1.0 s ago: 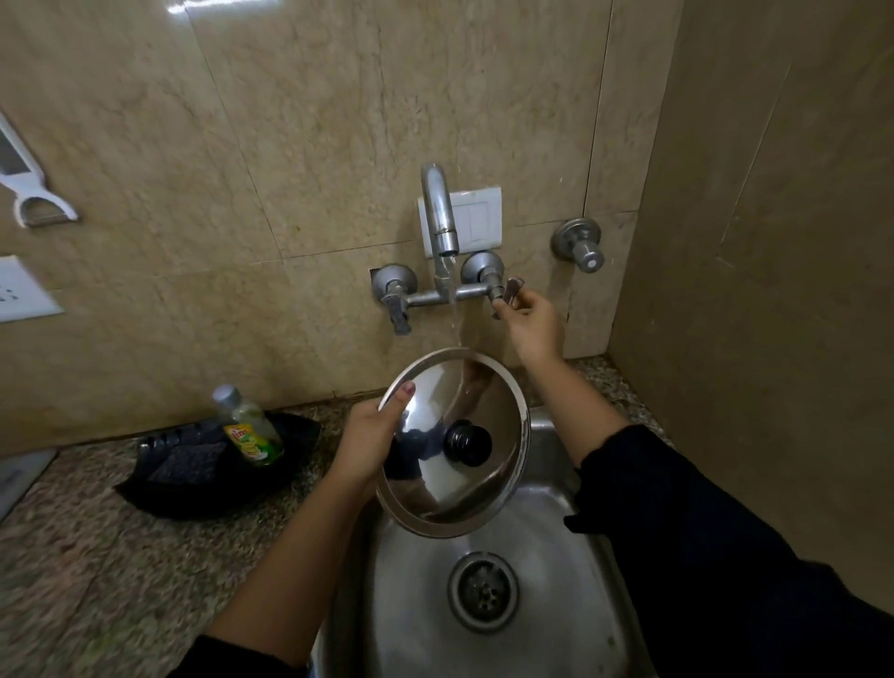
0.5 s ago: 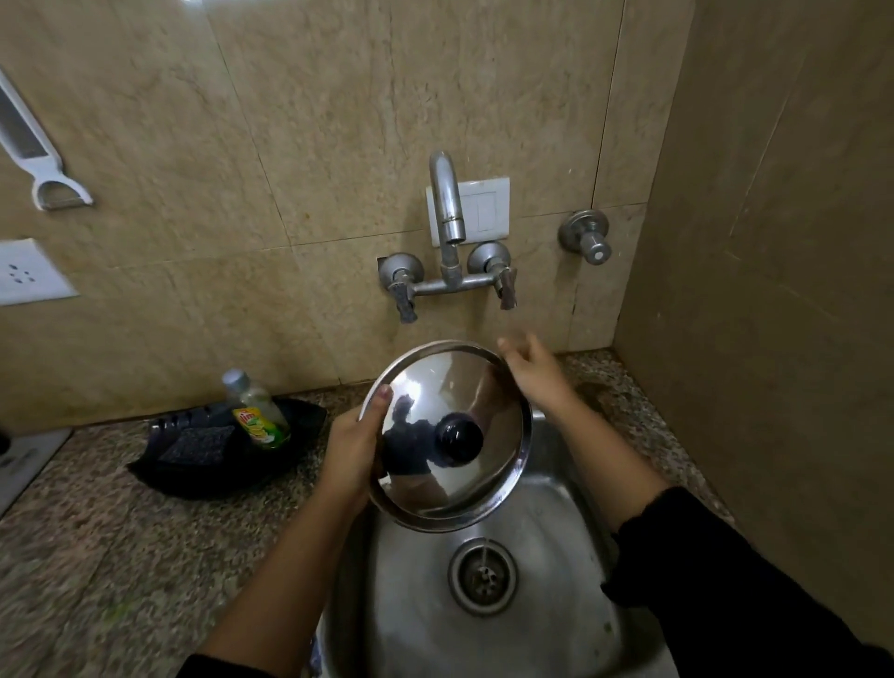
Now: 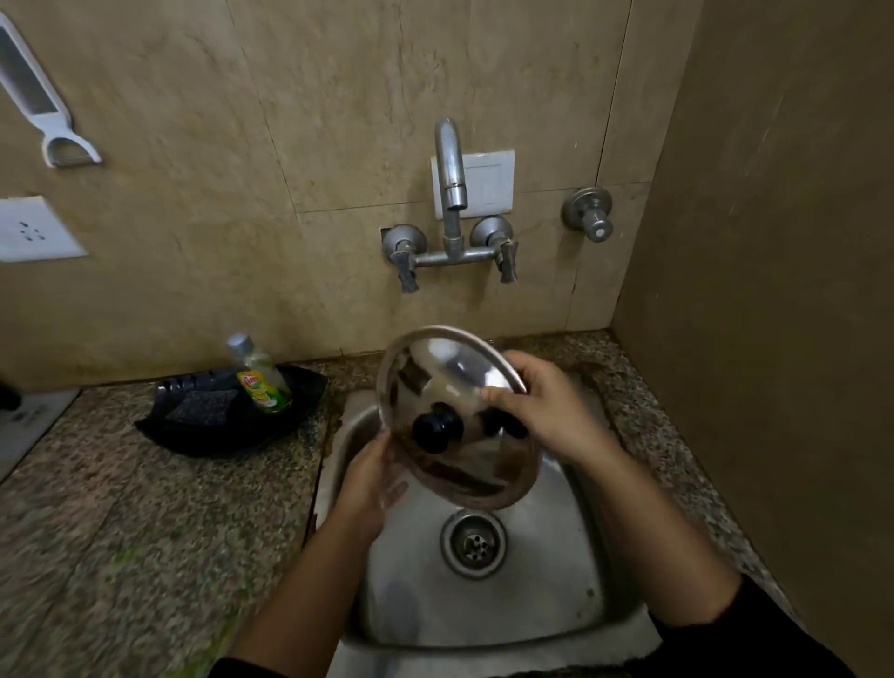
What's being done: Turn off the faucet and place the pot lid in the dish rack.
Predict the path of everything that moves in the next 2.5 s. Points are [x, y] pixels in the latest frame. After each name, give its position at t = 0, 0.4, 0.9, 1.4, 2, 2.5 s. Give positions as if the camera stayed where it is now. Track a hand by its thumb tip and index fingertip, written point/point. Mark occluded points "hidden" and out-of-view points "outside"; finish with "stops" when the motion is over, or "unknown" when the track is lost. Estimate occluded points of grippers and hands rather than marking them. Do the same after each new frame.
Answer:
steel pot lid with black knob: [457, 418] [433, 418] [122, 351] outside outside outside
left hand: [390, 425]/[410, 428] [372, 455]/[390, 449] outside/[2, 417] outside outside outside
right hand: [481, 392]/[475, 375] [459, 404]/[454, 397] [185, 329]/[185, 321] outside outside outside

